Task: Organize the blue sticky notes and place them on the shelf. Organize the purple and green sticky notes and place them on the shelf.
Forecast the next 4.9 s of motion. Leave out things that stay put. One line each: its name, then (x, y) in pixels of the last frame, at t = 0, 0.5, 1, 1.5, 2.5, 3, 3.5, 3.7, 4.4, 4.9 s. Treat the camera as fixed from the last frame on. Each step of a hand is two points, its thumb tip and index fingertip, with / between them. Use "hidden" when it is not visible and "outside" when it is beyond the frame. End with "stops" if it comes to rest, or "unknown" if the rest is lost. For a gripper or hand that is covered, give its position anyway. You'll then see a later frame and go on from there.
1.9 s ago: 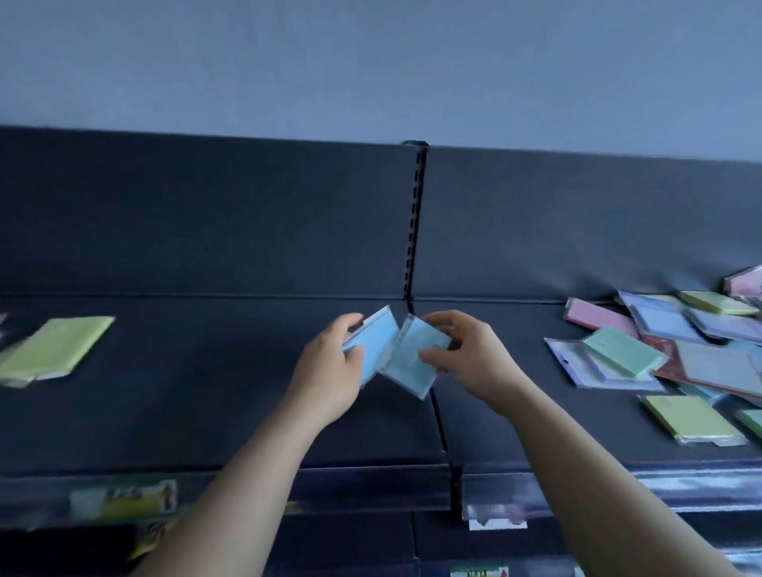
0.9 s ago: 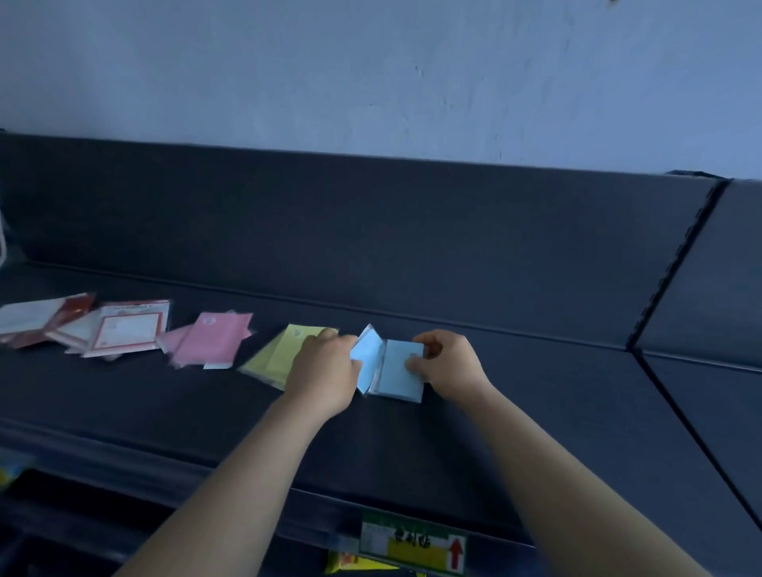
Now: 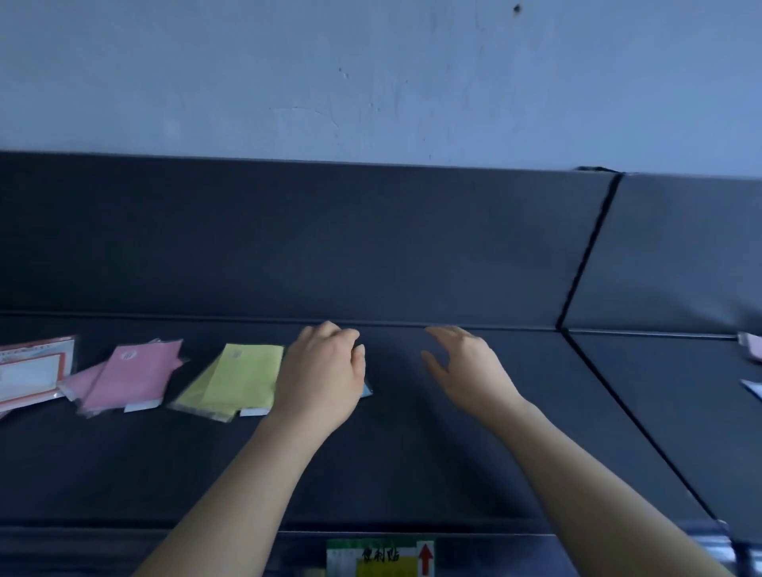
purple-bordered sticky note pack: outside outside outside outside outside (586, 398) (406, 403) (417, 399) (431, 406) (431, 406)
green sticky note pad: outside outside outside outside outside (647, 358) (479, 360) (489, 361) (453, 347) (281, 353)
left hand: (357, 338)/(356, 330) (584, 361)/(564, 354) outside/(735, 378) outside/(749, 385) (732, 377)/(713, 369) (552, 387)/(528, 380) (377, 386)/(359, 370) (388, 383)/(376, 371) (372, 363)/(357, 345) (253, 362)/(250, 361)
right hand: (426, 348)/(428, 328) (651, 383)/(639, 351) outside outside outside (662, 361)/(645, 335) (496, 363)/(487, 338) (507, 365)/(498, 339) (465, 349)/(465, 324) (293, 352)/(299, 327)

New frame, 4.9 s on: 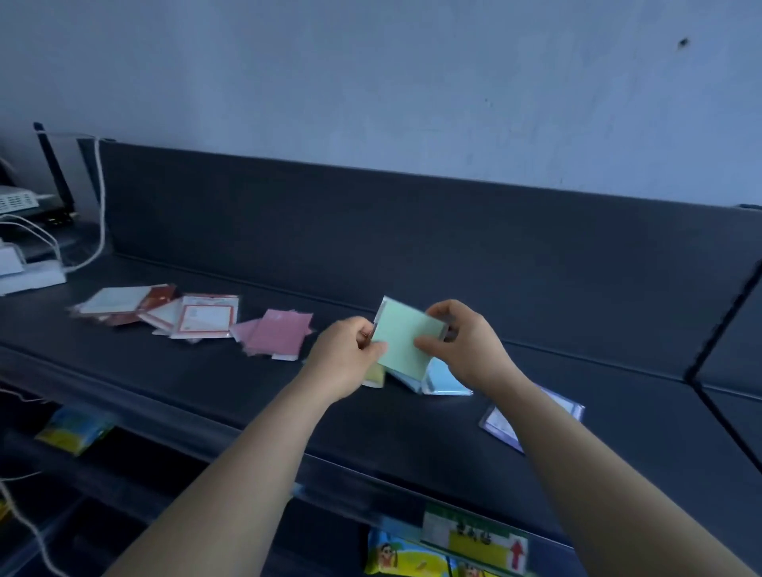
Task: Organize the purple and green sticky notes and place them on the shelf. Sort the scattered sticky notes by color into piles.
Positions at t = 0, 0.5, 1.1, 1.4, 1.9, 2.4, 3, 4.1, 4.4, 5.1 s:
green sticky note pad: (407, 338) (391, 336) (604, 398) (641, 436) (610, 430) (617, 431) stops
yellow sticky note pad: outside outside outside outside outside outside outside outside outside (537, 388)
red and white sticky note pack: outside outside outside outside outside outside outside outside outside (640, 371)
left hand: (383, 341)/(379, 339) (355, 340)/(357, 328) (515, 395)/(503, 367) (556, 427)/(537, 394) (538, 410)/(513, 385) (680, 414)/(668, 401) outside outside outside (519, 388)/(514, 366)
right hand: (417, 339)/(424, 319) (408, 333)/(420, 316) (636, 396)/(654, 374) (671, 436)/(683, 429) (614, 422)/(631, 400) outside outside outside outside (688, 377)/(682, 362)

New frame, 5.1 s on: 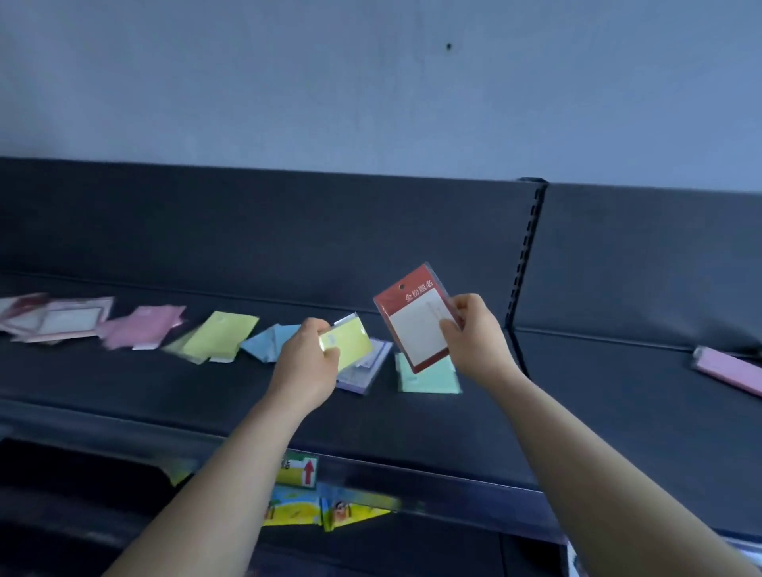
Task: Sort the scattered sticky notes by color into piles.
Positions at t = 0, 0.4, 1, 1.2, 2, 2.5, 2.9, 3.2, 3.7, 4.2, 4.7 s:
yellow sticky note pad: (345, 341) (248, 342) (205, 323) (206, 327) stops
red and white sticky note pack: (419, 318) (334, 316) (278, 294) (256, 289) (168, 284) outside outside outside outside hidden hidden
left hand: (329, 344)/(329, 326) (233, 348)/(232, 332) (191, 326)/(187, 314) (197, 331)/(189, 330) (141, 304)/(151, 302) outside outside outside (37, 294)/(56, 281) (216, 318)/(232, 307) (407, 350)/(415, 339)
right hand: (453, 318)/(449, 307) (364, 311)/(361, 303) (307, 290)/(307, 283) (287, 288)/(286, 280) (207, 285)/(208, 278) (32, 300)/(42, 291) outside outside (88, 300)/(110, 292) (267, 335)/(282, 320) (476, 395)/(490, 392)

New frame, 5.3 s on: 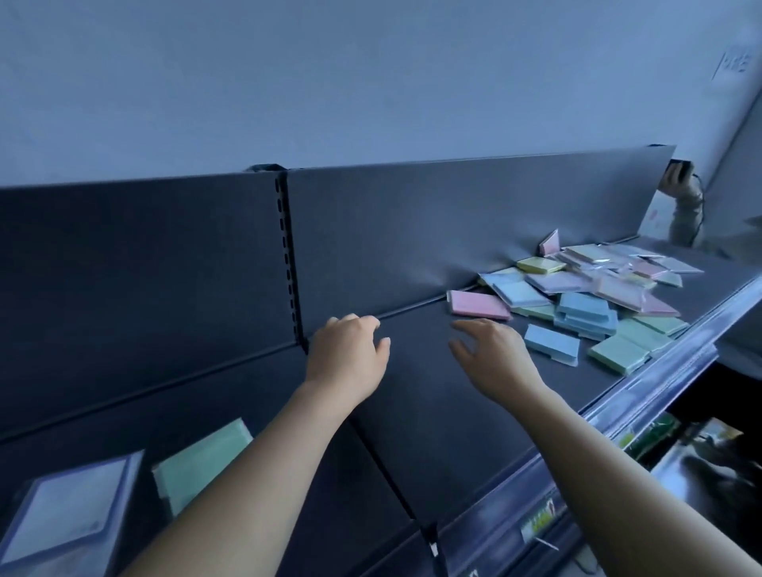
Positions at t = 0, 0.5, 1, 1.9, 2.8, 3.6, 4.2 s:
purple-bordered sticky note pack: (514, 289) (514, 289) (514, 289) (477, 323) (407, 316) outside (5, 564)
purple-bordered sticky note pack: (558, 282) (558, 282) (558, 282) (494, 305) (435, 330) (59, 520) (55, 521)
left hand: (386, 330)/(377, 318) (479, 302)/(460, 305) (471, 316)/(451, 309) (455, 331)/(446, 329) (403, 333)/(383, 319) outside outside
right hand: (455, 339)/(459, 335) (538, 302)/(536, 277) (524, 309)/(518, 294) (487, 316)/(484, 296) (430, 339)/(426, 304) (104, 486)/(145, 406) (94, 481)/(144, 424)

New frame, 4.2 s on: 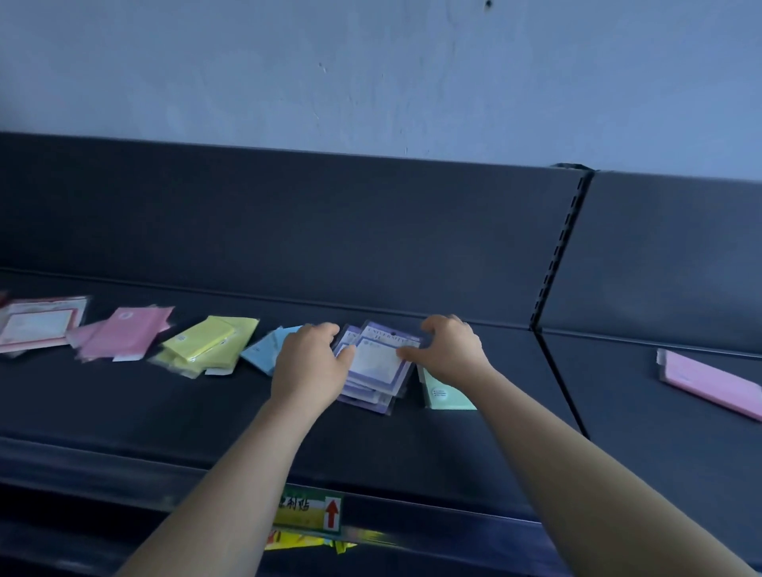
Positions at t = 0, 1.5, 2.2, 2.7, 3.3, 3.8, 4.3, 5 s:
pink sticky note pad: (712, 383) (704, 402) (501, 364) (230, 350) (98, 318) (137, 327) stops
small green sticky note pad: hidden outside (615, 349) (328, 330) (201, 301) (216, 299) (314, 322) (445, 373)
left hand: (350, 342)/(334, 325) (734, 416)/(666, 377) (478, 356)/(472, 351) (196, 347)/(199, 338) (66, 311)/(74, 305) (114, 320)/(106, 319) (255, 313)/(260, 304) (384, 378)/(373, 333)
right hand: (397, 349)/(423, 332) outside (602, 341)/(600, 305) (352, 319)/(343, 294) (230, 295)/(229, 280) (242, 297)/(245, 285) (338, 324)/(343, 309) (438, 375)/(460, 352)

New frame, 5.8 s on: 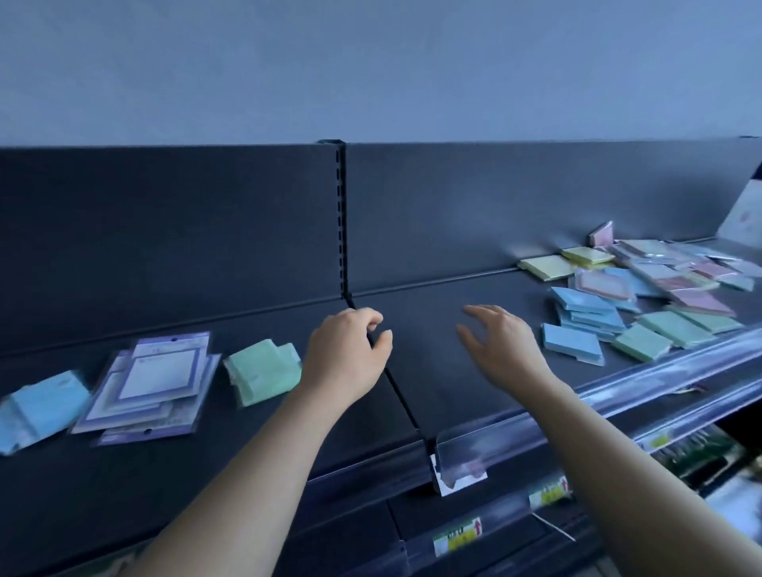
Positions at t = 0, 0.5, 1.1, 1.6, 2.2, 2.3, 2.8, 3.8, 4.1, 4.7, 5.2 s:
blue sticky note pad: (582, 300) (582, 300) (554, 300) (511, 294) (372, 318) (325, 337) outside (5, 421) (5, 421) (5, 421) hidden
blue sticky note pad: (586, 326) (586, 326) (577, 324) (557, 317) (440, 296) (400, 305) (163, 352) (1, 394) (21, 390) (21, 390) hidden
left hand: (385, 327)/(379, 317) (532, 316)/(509, 308) (546, 303)/(538, 312) (510, 307)/(494, 299) (354, 331)/(348, 313) (302, 355)/(295, 330) outside outside outside (259, 355)/(265, 346) (529, 329)/(506, 320)
right hand: (459, 326)/(464, 308) (600, 313)/(591, 303) (568, 315)/(571, 306) (552, 318)/(540, 278) (445, 292)/(436, 284) (409, 299)/(399, 292) (211, 356)/(178, 327) (47, 381)/(49, 384) (80, 362)/(87, 351) (344, 332)/(348, 325) (563, 315)/(551, 305)

